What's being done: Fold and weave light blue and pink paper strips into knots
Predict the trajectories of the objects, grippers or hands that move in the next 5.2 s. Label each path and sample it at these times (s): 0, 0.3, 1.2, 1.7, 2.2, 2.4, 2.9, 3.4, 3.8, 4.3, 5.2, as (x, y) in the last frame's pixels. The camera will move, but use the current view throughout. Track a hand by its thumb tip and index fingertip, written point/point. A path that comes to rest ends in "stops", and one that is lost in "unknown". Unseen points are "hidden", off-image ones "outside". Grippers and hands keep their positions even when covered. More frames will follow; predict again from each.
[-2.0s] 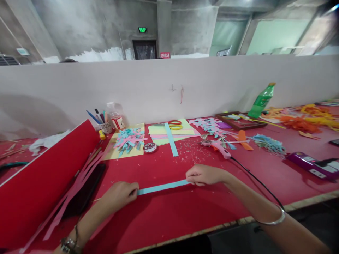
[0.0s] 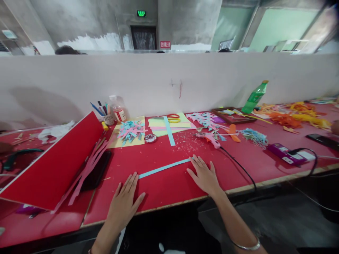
light blue paper strip: (164, 168) (163, 169) (173, 163) (173, 151) (158, 161) (159, 163) (158, 162) (151, 166) (148, 169) (160, 156) (116, 173)
left hand: (143, 195)/(139, 177) (141, 180)/(143, 172) (148, 177)/(149, 173) (149, 161)/(147, 169) (139, 163)/(136, 172) (132, 166)/(127, 175) (139, 166)/(136, 174) (145, 166)/(148, 168) (136, 169)/(139, 173) (105, 158)/(107, 161) (155, 160)/(151, 165)
right hand: (190, 169)/(190, 158) (172, 169)/(169, 158) (155, 170)/(153, 171) (155, 162)/(154, 163) (176, 159)/(175, 161) (192, 156)/(193, 159) (160, 163)/(159, 165) (157, 164)/(158, 166) (169, 164)/(169, 165) (185, 154)/(186, 157) (164, 159)/(164, 160)

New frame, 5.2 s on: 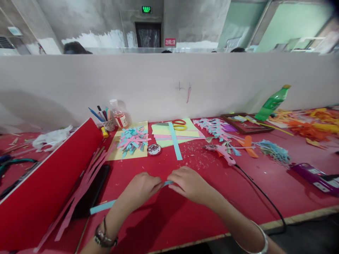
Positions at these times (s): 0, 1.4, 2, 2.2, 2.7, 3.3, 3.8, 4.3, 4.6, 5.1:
light blue paper strip: (114, 204) (174, 170) (134, 193) (133, 193) (178, 176) (166, 186) (160, 188) (162, 188) (160, 185) (160, 164)
right hand: (172, 185)/(172, 184) (201, 177)/(205, 184) (172, 183)/(172, 186) (172, 182)/(174, 187) (203, 173)/(204, 179) (175, 183)/(172, 183) (199, 178)/(200, 182) (165, 187)/(166, 191) (173, 179)/(174, 185) (185, 174)/(186, 180)

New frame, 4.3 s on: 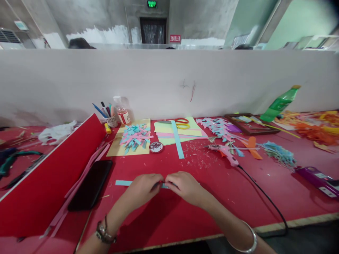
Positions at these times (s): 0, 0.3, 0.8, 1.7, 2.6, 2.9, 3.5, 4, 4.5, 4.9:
light blue paper strip: (163, 186) (161, 183) (161, 162) (164, 199) (158, 201) (161, 202) (160, 200) (165, 200) (164, 201) (166, 196)
left hand: (158, 184)/(160, 189) (148, 181)/(148, 186) (155, 179)/(161, 176) (166, 180)/(161, 191) (162, 155)/(162, 160) (165, 151)/(165, 157) (163, 148)/(164, 156) stops
right hand: (166, 185)/(167, 189) (174, 177)/(175, 184) (186, 172)/(187, 179) (168, 164)/(174, 161) (163, 156)/(165, 161) (166, 148)/(167, 153) (164, 149)/(166, 156) stops

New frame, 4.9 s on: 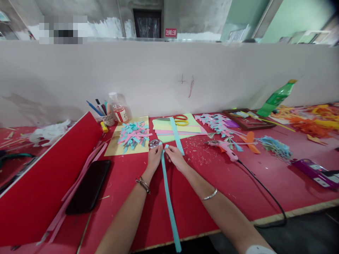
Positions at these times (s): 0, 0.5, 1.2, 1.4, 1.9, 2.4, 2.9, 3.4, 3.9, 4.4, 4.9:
light blue paper strip: (168, 194) (166, 192) (168, 184) (166, 180) (167, 179) (165, 175) (165, 169) (165, 165) (164, 163) (163, 161) (164, 157)

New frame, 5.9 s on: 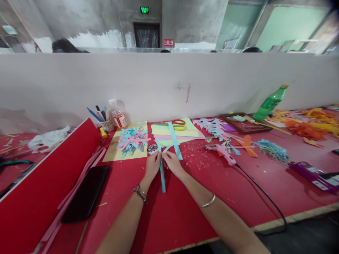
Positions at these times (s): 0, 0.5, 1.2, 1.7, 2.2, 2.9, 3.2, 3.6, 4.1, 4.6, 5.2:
light blue paper strip: (162, 159) (162, 157) (162, 156) (161, 152) (162, 151) (163, 149) (164, 149) (162, 145) stops

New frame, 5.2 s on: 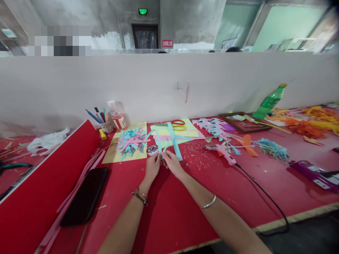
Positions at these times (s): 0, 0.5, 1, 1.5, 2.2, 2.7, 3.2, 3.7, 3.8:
light blue paper strip: (160, 145) (156, 143) (163, 144) (165, 145) (172, 164) (163, 176) (158, 176) (122, 180) (114, 178)
left hand: (161, 154)/(161, 161) (157, 152)/(158, 159) (159, 153)/(161, 161) (164, 155)/(164, 163) (171, 186)/(167, 201) (168, 179)/(167, 180) (158, 178)/(157, 188) (116, 192)/(117, 200) (109, 192)/(112, 199)

